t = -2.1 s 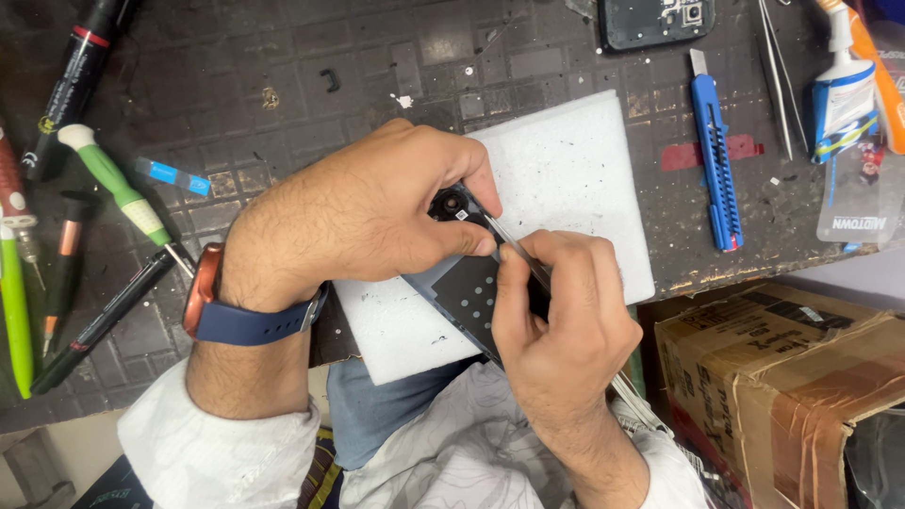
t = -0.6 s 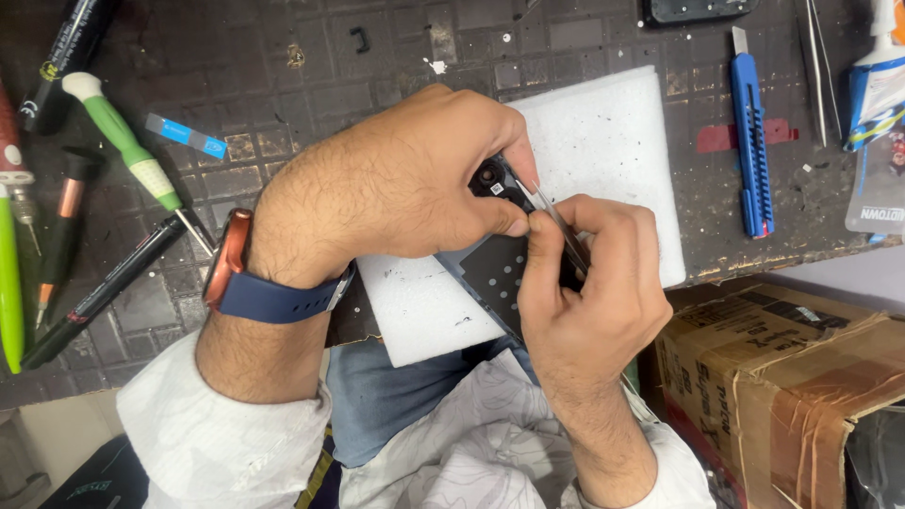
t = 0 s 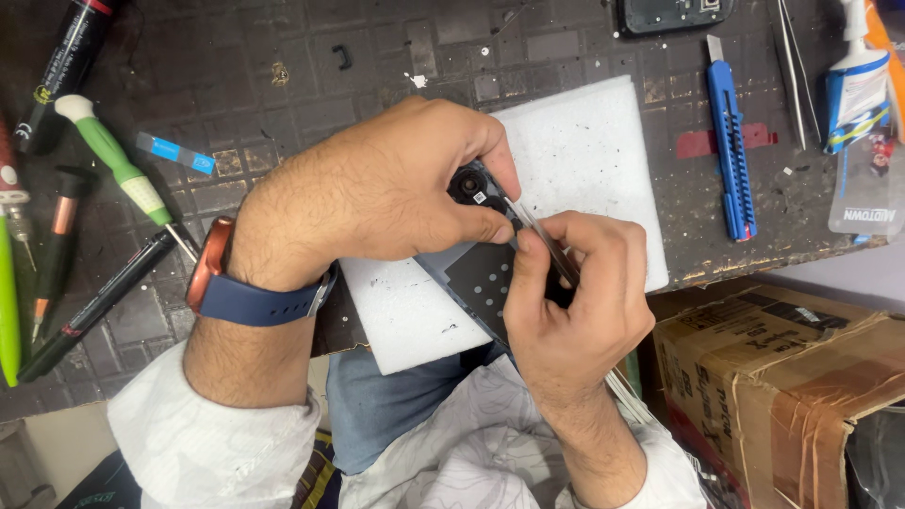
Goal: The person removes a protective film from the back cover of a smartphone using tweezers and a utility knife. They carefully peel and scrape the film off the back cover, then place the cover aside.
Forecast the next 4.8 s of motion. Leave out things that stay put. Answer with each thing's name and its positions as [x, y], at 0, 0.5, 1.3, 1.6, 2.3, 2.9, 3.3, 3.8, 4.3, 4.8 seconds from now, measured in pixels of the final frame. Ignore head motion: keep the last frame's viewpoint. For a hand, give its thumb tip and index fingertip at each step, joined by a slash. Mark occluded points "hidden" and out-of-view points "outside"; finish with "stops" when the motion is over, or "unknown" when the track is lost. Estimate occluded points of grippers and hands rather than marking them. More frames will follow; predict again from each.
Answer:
gray smartphone back cover: [495, 277] [496, 275] [497, 271] [496, 269] [496, 270] [497, 270] [640, 160] [818, 82] [686, 60] [676, 49]
metal tweezers: [549, 245] [544, 236] [547, 226] [545, 222] [546, 222] [562, 228] outside [748, 185] [706, 176] [701, 175]
left hand: [509, 237]/[509, 187] [511, 238]/[503, 192] [494, 222]/[507, 179] [491, 223]/[503, 184] [498, 223]/[509, 187] [496, 222]/[499, 183] [529, 94]/[520, 30] [588, 116]/[591, 102] [528, 157]/[526, 159] [524, 144]/[522, 139]
right hand: [529, 222]/[553, 227] [523, 212]/[543, 218] [522, 200]/[542, 205] [517, 198]/[539, 202] [520, 195]/[540, 200] [535, 200]/[559, 214] [846, 390]/[803, 277] [708, 161]/[699, 142] [658, 148]/[656, 135] [641, 150]/[643, 140]

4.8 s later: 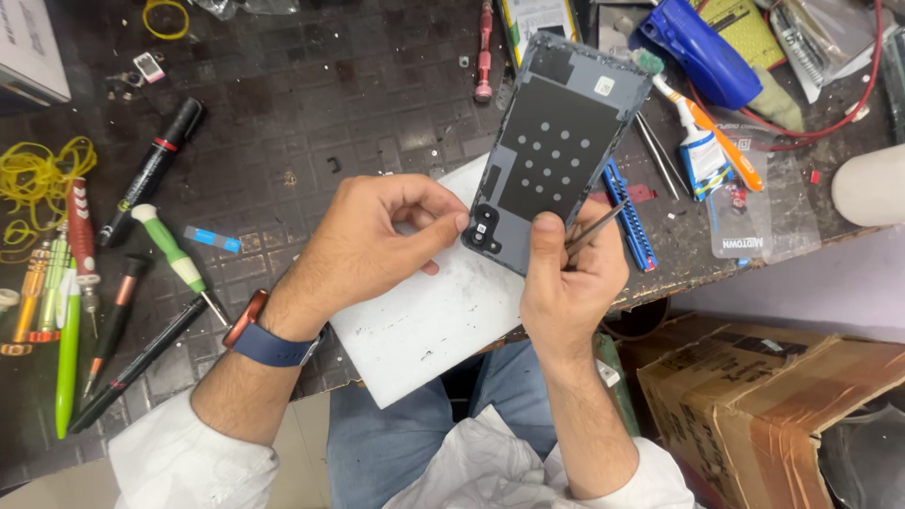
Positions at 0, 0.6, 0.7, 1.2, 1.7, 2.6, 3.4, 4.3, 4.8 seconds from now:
metal tweezers: [593, 230] [581, 233] [579, 232] [595, 217] [605, 214] [602, 216] [590, 209] [591, 206] [593, 199]
left hand: [463, 222]/[464, 220] [464, 229]/[460, 218] [463, 230]/[458, 222] [463, 220]/[458, 212] [464, 221]/[461, 213] [466, 225]/[460, 220] [464, 221]/[451, 217] [389, 181]/[409, 208] [334, 152]/[352, 193]
right hand: [545, 218]/[550, 211] [532, 216]/[539, 215] [535, 215]/[542, 214] [551, 207]/[555, 206] [558, 204]/[559, 202] [551, 208]/[554, 216] [548, 202]/[544, 205] [546, 203]/[540, 202] [554, 202]/[545, 186]

